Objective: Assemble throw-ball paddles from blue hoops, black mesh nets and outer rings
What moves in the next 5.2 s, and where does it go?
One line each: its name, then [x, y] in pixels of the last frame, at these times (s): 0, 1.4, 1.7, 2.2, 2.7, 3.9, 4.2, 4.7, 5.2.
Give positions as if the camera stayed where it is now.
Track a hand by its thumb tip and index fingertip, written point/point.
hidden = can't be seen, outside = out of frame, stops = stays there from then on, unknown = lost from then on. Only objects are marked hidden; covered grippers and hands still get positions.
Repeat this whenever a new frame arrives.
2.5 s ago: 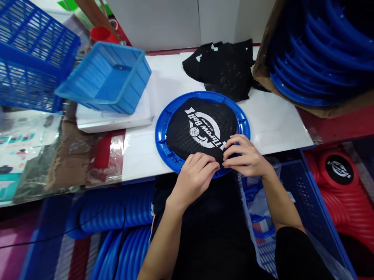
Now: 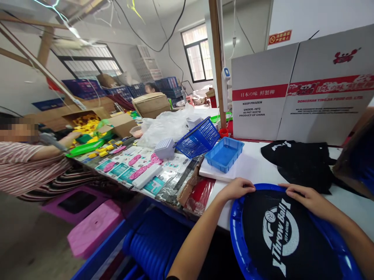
blue plastic hoop: [289, 241] [280, 248] [273, 239] [273, 235] [275, 242] [274, 246] stops
black mesh net with Throw Ball logo: [285, 233] [280, 237] [275, 233] [275, 228] [276, 231] [278, 234] stops
left hand: [256, 191]/[257, 192] [266, 191]/[265, 192] [266, 188]/[263, 191] [267, 185]/[261, 189] [265, 185]/[262, 189] [267, 188]/[264, 192] [266, 187]/[266, 189] [263, 190]/[277, 193] [265, 189]/[275, 191]
right hand: [285, 192]/[287, 200] [280, 190]/[279, 192] [276, 190]/[277, 193] [275, 187]/[276, 190] [277, 187]/[279, 191] stops

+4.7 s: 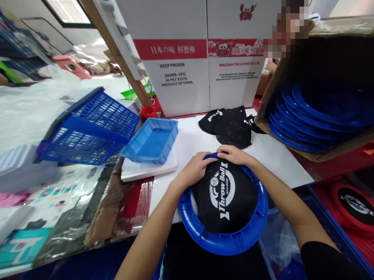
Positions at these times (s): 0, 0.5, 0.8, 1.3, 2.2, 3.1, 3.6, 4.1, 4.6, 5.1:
blue plastic hoop: [223, 204] [224, 204] [224, 206] [223, 204] [229, 179] [222, 197] [223, 201] stops
black mesh net with Throw Ball logo: [224, 194] [224, 193] [224, 194] [223, 193] [225, 172] [221, 191] stops
left hand: [206, 164]/[218, 160] [208, 162]/[216, 159] [210, 159]/[212, 160] [209, 157]/[211, 160] [201, 161]/[198, 156] [207, 175]/[208, 166] [206, 165]/[204, 166] [204, 161]/[203, 164] [202, 160]/[203, 163] [201, 160]/[202, 163]
right hand: [217, 154]/[219, 157] [217, 155]/[219, 159] [215, 155]/[215, 157] [211, 157]/[212, 160] [231, 156]/[233, 155] [224, 165]/[222, 162] [220, 163]/[222, 161] [220, 156]/[223, 159] [220, 156]/[220, 159] [214, 158]/[213, 159]

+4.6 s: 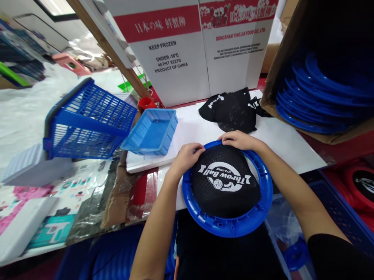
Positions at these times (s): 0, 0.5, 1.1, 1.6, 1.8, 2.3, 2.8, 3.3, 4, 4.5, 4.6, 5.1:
blue plastic hoop: [227, 188] [226, 188] [226, 191] [225, 191] [226, 190] [225, 190] [225, 190] [226, 180] [224, 188] [222, 184] [220, 181] [217, 178]
left hand: [204, 149]/[206, 151] [202, 149]/[204, 152] [200, 152]/[204, 151] [208, 148]/[209, 152] [209, 147]/[209, 151] [207, 148]/[210, 148] [210, 150]/[209, 152] [200, 151]/[197, 155] [211, 160]/[210, 158] [209, 159]/[207, 160] [209, 156]/[204, 157] [205, 152]/[202, 153]
right hand: [223, 143]/[223, 146] [216, 146]/[215, 147] [215, 145]/[214, 147] [215, 145]/[215, 148] [214, 146]/[215, 147] [215, 145]/[214, 148] [217, 144]/[217, 145] [234, 153]/[236, 149] [225, 164]/[226, 156] [226, 156]/[225, 151] [225, 154]/[225, 149] [223, 148]/[225, 146]

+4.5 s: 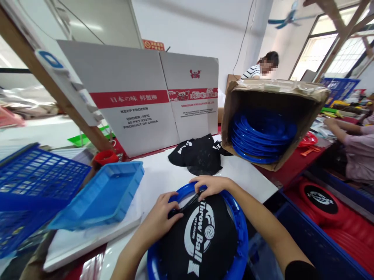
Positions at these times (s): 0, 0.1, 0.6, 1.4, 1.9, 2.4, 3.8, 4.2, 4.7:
blue plastic hoop: [198, 241] [195, 238] [191, 234] [189, 231] [198, 246] [199, 244] [202, 242] stops
black mesh net with Throw Ball logo: [199, 235] [196, 232] [195, 230] [192, 226] [199, 233] [198, 232] [200, 234] stops
left hand: [180, 211]/[178, 212] [179, 207]/[174, 209] [174, 203]/[172, 205] [171, 202]/[171, 205] [175, 204]/[173, 203] [173, 205]/[173, 204] [183, 212]/[182, 206] [173, 204]/[174, 206] [173, 203]/[173, 205]
right hand: [198, 202]/[197, 196] [197, 200]/[197, 194] [195, 193]/[196, 191] [193, 187]/[193, 188] [194, 185]/[194, 188] [194, 186]/[195, 188] [203, 192]/[202, 193] [200, 191]/[200, 191] [200, 185]/[202, 189]

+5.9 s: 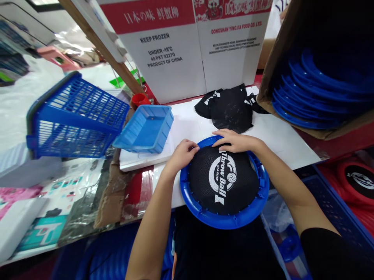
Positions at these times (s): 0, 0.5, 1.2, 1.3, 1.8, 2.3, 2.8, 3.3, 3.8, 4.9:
blue plastic hoop: [224, 182] [223, 183] [223, 182] [223, 182] [223, 182] [222, 183] [219, 184] [225, 165] [221, 166] [215, 178]
black mesh net with Throw Ball logo: [223, 177] [222, 177] [222, 177] [222, 176] [222, 177] [221, 177] [218, 178] [223, 160] [222, 163] [214, 171]
left hand: [198, 147]/[199, 150] [209, 153]/[210, 150] [203, 142]/[205, 145] [203, 142]/[205, 145] [203, 142]/[204, 145] [202, 142]/[203, 146] [198, 143]/[199, 147] [195, 143]/[183, 129] [206, 150]/[204, 143] [194, 143]/[196, 144]
right hand: [219, 149]/[212, 148] [217, 146]/[217, 146] [216, 138]/[214, 142] [216, 138]/[214, 142] [210, 143]/[211, 145] [209, 139]/[210, 142] [222, 137]/[223, 136] [229, 135]/[231, 137] [222, 150]/[222, 140] [218, 137]/[220, 139]

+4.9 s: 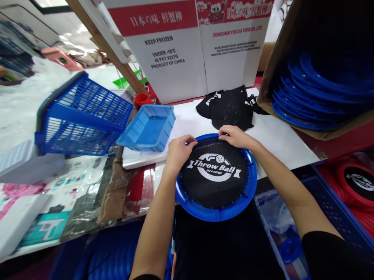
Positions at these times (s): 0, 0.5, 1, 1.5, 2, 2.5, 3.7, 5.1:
blue plastic hoop: [216, 177] [218, 175] [218, 183] [221, 182] [222, 185] stops
black mesh net with Throw Ball logo: [214, 170] [218, 169] [219, 176] [220, 176] [221, 180] stops
left hand: [196, 142]/[197, 143] [197, 142]/[199, 139] [199, 145]/[198, 145] [199, 146]/[201, 146] [210, 155]/[210, 151] [203, 145]/[204, 148] [203, 145]/[204, 148] [208, 142]/[210, 145]
right hand: [219, 137]/[220, 139] [219, 135]/[219, 137] [221, 141]/[221, 142] [220, 139]/[219, 142] [218, 153]/[216, 150] [217, 144]/[215, 145] [216, 141]/[214, 144] [209, 142]/[210, 146]

